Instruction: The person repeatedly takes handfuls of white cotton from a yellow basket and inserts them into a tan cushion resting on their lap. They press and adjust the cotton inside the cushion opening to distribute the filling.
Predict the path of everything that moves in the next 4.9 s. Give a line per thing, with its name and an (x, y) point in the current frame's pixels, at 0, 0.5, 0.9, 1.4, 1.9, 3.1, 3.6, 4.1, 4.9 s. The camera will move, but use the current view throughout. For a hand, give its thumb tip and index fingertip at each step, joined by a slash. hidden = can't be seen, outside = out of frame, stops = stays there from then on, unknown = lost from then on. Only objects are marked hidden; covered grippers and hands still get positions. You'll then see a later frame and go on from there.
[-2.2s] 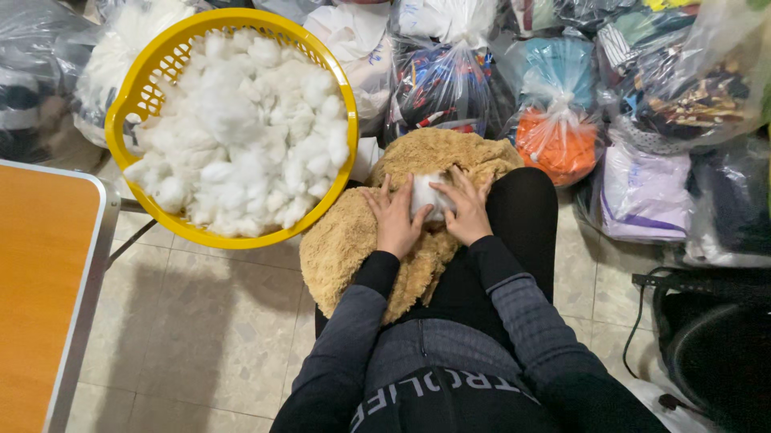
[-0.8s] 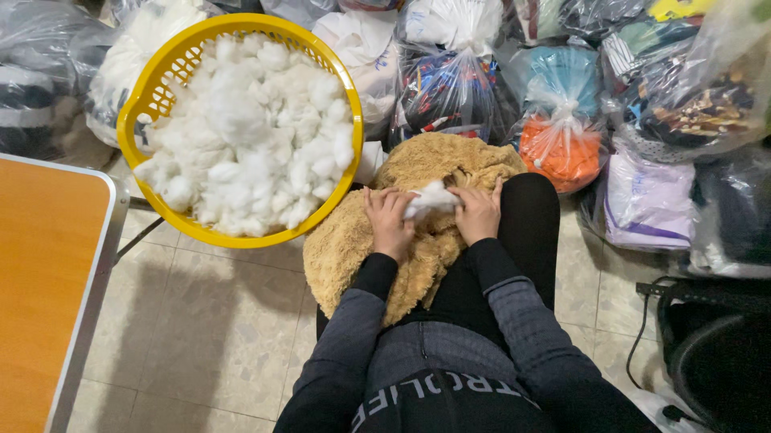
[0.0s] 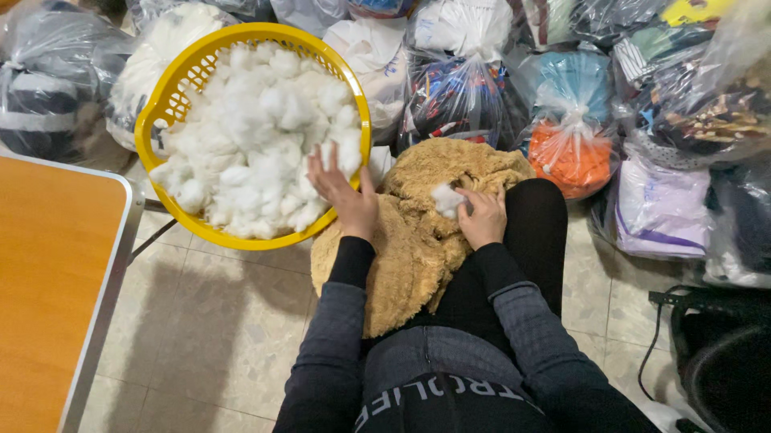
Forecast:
white cotton clump: (447, 200) (440, 215) (441, 214) (444, 215) (436, 219) (423, 213) (423, 210) (260, 140) (233, 132)
left hand: (364, 169)/(333, 144) (440, 228)/(439, 197) (424, 222)/(431, 204) (431, 230)/(439, 198) (434, 225)/(433, 213) (443, 232)/(423, 185) (425, 220)/(417, 203) (283, 153)/(257, 155) (296, 166)/(271, 153)
right hand: (462, 203)/(459, 192) (447, 210)/(447, 193) (450, 221)/(450, 196) (468, 212)/(456, 199) (444, 222)/(435, 209) (446, 222)/(443, 214) (445, 231)/(443, 213) (453, 214)/(444, 208) (456, 206)/(448, 198)

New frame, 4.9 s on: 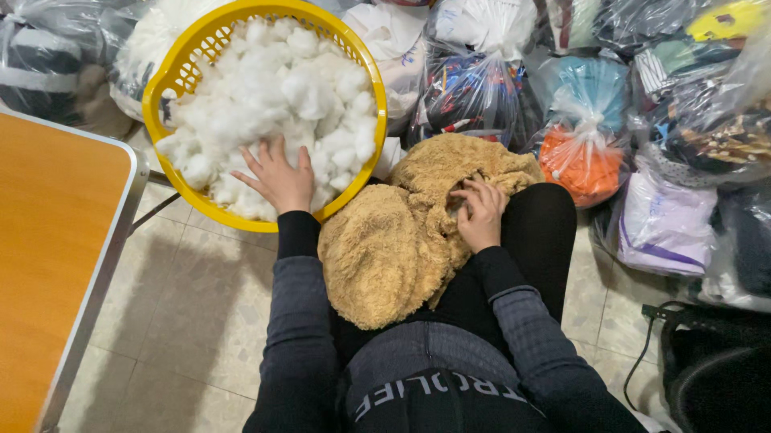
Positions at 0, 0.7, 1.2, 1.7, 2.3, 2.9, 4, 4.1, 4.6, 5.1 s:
small white cotton tuft: hidden hidden hidden hidden (446, 208) (428, 196) stops
left hand: (305, 152)/(280, 136) (444, 219)/(447, 207) (438, 223)/(440, 210) (435, 221)/(436, 210) (447, 221)/(450, 187) (423, 203)/(431, 187) (426, 203)/(429, 187) (424, 205)/(429, 189) stops
right hand: (465, 205)/(457, 196) (469, 206)/(467, 199) (457, 211)/(469, 211) (466, 203)/(464, 208) (458, 209)/(452, 201) (461, 202)/(462, 199) (458, 212)/(461, 213) (457, 204)/(462, 204) (459, 203)/(466, 187) (469, 197)/(467, 199)

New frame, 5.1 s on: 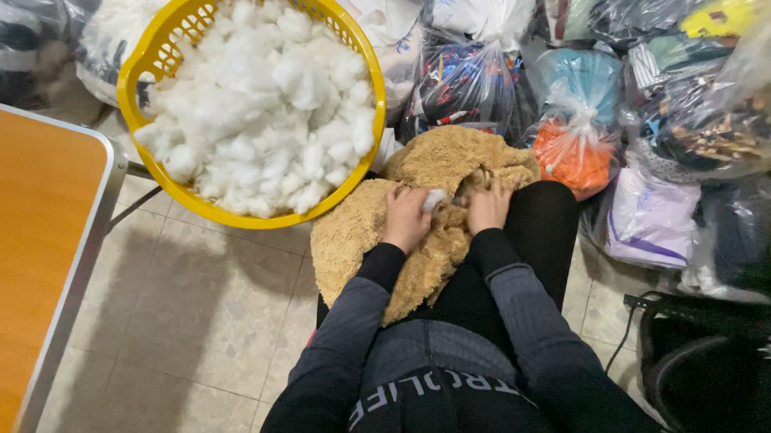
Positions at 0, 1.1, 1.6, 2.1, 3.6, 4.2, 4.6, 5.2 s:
small white cotton tuft: (434, 198) (433, 204) (333, 151) (333, 151) hidden hidden hidden hidden
left hand: (429, 208)/(434, 194) (427, 217)/(434, 188) (342, 177)/(321, 152) (335, 181)/(336, 177) (426, 188)/(426, 167) (444, 214)/(444, 183) (445, 210)/(441, 182) (441, 213)/(438, 185)
right hand: (469, 196)/(466, 198) (446, 218)/(464, 182) (458, 207)/(464, 182) (465, 205)/(471, 181) (484, 189)/(475, 180) (460, 200)/(466, 191) (450, 209)/(455, 203) (451, 190)/(453, 173)

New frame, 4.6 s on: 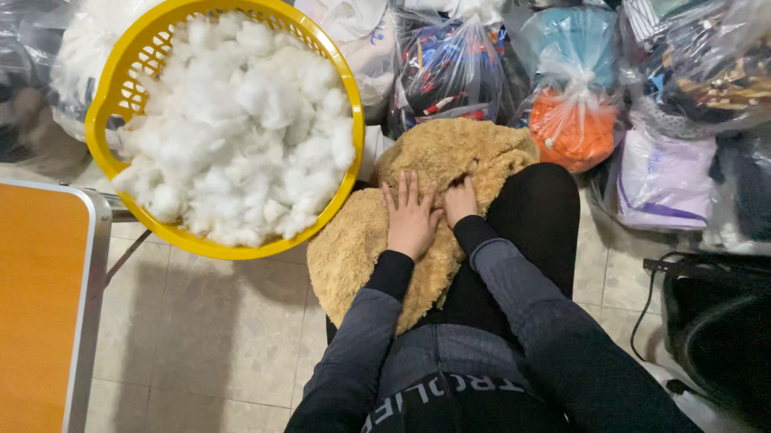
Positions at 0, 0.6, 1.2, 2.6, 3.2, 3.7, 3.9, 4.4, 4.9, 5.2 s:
white cotton clump: hidden hidden (462, 207) (464, 204) (461, 206) (463, 201) (462, 205) (462, 215) (451, 204) (439, 197)
left hand: (440, 212)/(433, 183) (437, 215)/(430, 187) (434, 210)/(426, 180) (451, 225)/(459, 199) (453, 224)/(449, 196) (436, 211)/(439, 205) (452, 221)/(444, 195) (448, 227)/(451, 207) (413, 219)/(420, 201) (391, 222)/(396, 198)
right hand: (448, 204)/(453, 197) (446, 185)/(446, 167) (461, 217)/(463, 199) (478, 221)/(463, 190) (476, 222)/(467, 182) (489, 202)/(475, 188) (460, 230)/(472, 180) (475, 226)/(462, 208) (502, 208)/(483, 195) (494, 204)/(477, 187)

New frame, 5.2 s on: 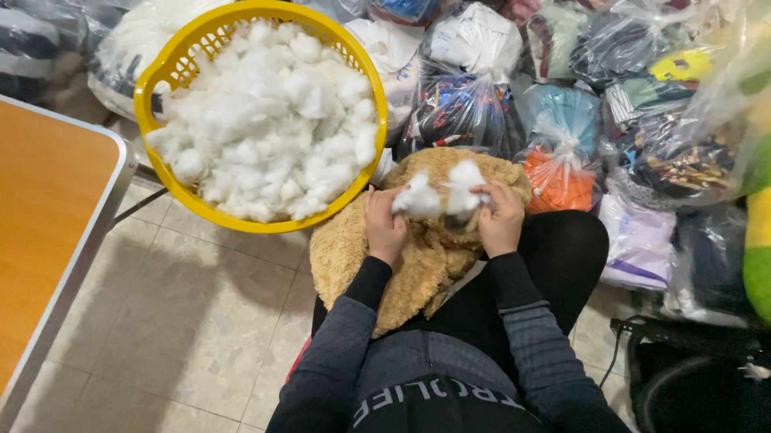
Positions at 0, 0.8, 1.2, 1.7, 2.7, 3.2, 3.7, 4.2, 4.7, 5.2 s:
left hand: (394, 212)/(403, 189) (312, 192)/(296, 167) (311, 190)/(295, 173) (313, 195)/(288, 168) (326, 179)/(324, 173) (311, 176)/(321, 159) (398, 190)/(409, 175) (433, 222)/(440, 210) (431, 229)/(435, 216) (432, 227)/(434, 219)
right hand: (488, 207)/(475, 188) (317, 196)/(303, 160) (316, 195)/(313, 169) (316, 196)/(316, 150) (339, 146)/(331, 116) (357, 163)/(355, 135) (476, 182)/(476, 178) (444, 216)/(445, 217) (435, 218)/(440, 212) (434, 213)/(439, 213)

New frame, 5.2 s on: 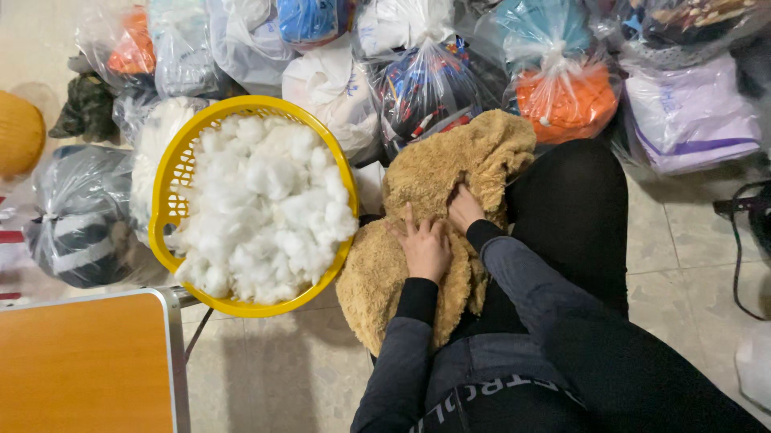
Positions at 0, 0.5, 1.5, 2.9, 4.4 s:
tan plush cushion cover: (431, 232) (430, 230) (425, 233) (432, 255) (429, 236)
left hand: (445, 234)/(443, 224) (443, 234)/(439, 225) (444, 230)/(442, 202) (308, 243)/(287, 237) (438, 243)/(436, 213)
right hand: (450, 206)/(456, 202) (452, 204)/(457, 202) (462, 221)/(454, 217) (329, 244)/(299, 228) (473, 222)/(483, 217)

